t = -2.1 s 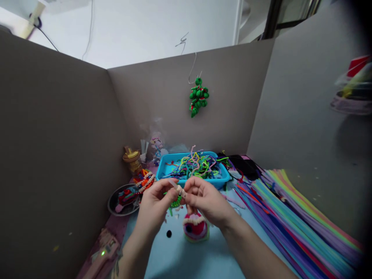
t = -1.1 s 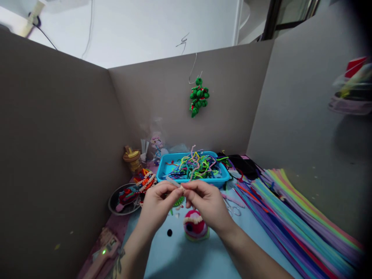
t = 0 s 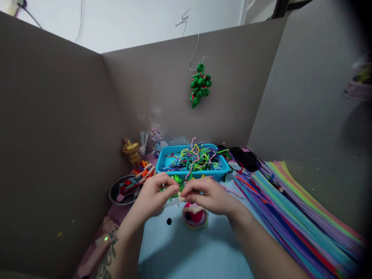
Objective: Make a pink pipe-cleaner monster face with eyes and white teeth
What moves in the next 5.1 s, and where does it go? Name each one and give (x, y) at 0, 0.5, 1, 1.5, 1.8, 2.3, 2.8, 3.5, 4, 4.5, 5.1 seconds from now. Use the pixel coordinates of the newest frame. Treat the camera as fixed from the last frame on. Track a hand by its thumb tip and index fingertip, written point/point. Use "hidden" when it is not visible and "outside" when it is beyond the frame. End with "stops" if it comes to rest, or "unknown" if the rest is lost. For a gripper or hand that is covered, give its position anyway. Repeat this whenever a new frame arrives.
cream-white pipe cleaner: (180, 195) (184, 178) (182, 176) (181, 188) (182, 198) (186, 178) (185, 174) (175, 187) (185, 171) (184, 172) (179, 184)
left hand: (178, 186)/(177, 193) (179, 185)/(183, 190) (176, 185)/(178, 186) (176, 186)/(175, 190) (178, 195)/(177, 201) (182, 185)/(186, 185) (183, 186)/(185, 185) (169, 177)/(170, 179) (178, 181)/(180, 182) (180, 181)/(183, 180) (175, 179)/(174, 183)
right hand: (184, 198)/(180, 201) (187, 178)/(186, 178) (185, 175)/(184, 176) (186, 188)/(181, 192) (188, 195)/(184, 201) (189, 174)/(188, 178) (191, 173)/(187, 172) (189, 184)/(179, 188) (191, 171)/(186, 172) (192, 174)/(184, 170) (191, 181)/(181, 183)

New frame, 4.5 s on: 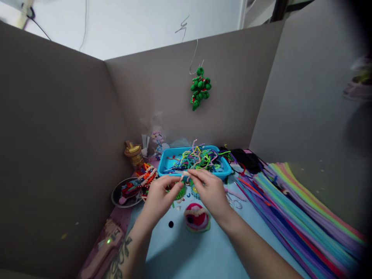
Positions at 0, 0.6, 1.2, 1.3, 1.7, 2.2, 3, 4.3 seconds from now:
cream-white pipe cleaner: (185, 174) (181, 186) (181, 179) (184, 176) (185, 179) (183, 180) (185, 189) (185, 179)
left hand: (181, 184)/(184, 183) (176, 182)/(175, 185) (178, 182)/(174, 188) (180, 183)/(178, 190) (184, 186)/(181, 195) (183, 185)/(182, 193) (182, 184)/(176, 194) (183, 184)/(183, 192)
right hand: (193, 176)/(185, 172) (193, 183)/(183, 186) (189, 179)/(188, 181) (188, 177)/(188, 179) (187, 178)/(186, 180) (188, 180)/(185, 181) (188, 185)/(187, 190) (192, 179)/(188, 181)

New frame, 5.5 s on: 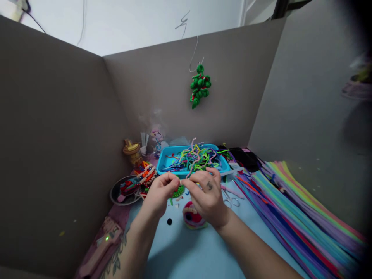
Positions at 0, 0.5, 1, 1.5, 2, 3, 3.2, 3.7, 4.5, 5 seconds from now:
cream-white pipe cleaner: (181, 182) (181, 175) (181, 176) (183, 179) (184, 180) (183, 182) (182, 180) (181, 178) (183, 180) (183, 181)
left hand: (180, 178)/(176, 185) (171, 174)/(170, 174) (169, 174)/(168, 172) (175, 180)/(179, 178) (176, 181)/(180, 178) (179, 181)/(179, 188) (178, 181)/(180, 184) (176, 182)/(178, 178) (181, 182)/(181, 183) (182, 183)/(180, 184)
right hand: (191, 185)/(182, 183) (192, 177)/(186, 174) (190, 179)/(187, 174) (190, 181)/(187, 183) (192, 181)/(188, 185) (186, 182)/(184, 185) (188, 180)/(185, 183) (187, 181)/(182, 180) (189, 179)/(186, 181) (188, 181)/(185, 182)

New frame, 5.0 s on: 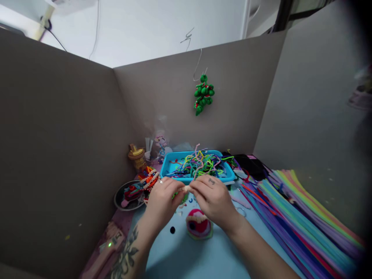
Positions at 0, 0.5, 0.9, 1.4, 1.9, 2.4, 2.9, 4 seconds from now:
cream-white pipe cleaner: (187, 188) (187, 189) (189, 188) (191, 192) (192, 225) (203, 257) (205, 255) (199, 254)
left hand: (185, 190)/(184, 191) (185, 192)/(184, 195) (184, 192)/(187, 187) (187, 194)/(186, 196) (187, 229)/(190, 226) (200, 264)/(201, 255) (204, 264)/(201, 251) (199, 265)/(197, 265)
right hand: (192, 188)/(189, 189) (191, 189)/(189, 192) (192, 188)/(190, 192) (195, 191)/(194, 195) (197, 227)/(193, 221) (210, 258)/(204, 247) (209, 258)/(203, 248) (206, 263)/(201, 257)

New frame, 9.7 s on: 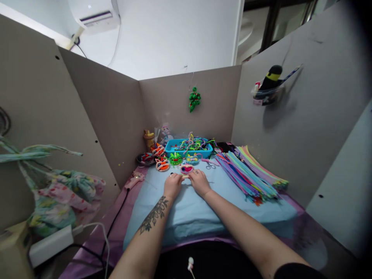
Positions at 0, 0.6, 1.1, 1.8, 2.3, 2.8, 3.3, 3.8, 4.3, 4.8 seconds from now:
cream-white pipe cleaner: (185, 177) (184, 177) (185, 177) (185, 177) (184, 178) (185, 178) (185, 175) (178, 169) (178, 173) (177, 173)
left hand: (182, 179)/(182, 180) (183, 179)/(183, 176) (185, 179)/(183, 181) (185, 179)/(185, 178) (185, 180)/(184, 182) (183, 180)/(185, 182) (180, 176)/(181, 176) (179, 171)/(178, 169) (174, 171)/(175, 170) (175, 171)/(174, 170)

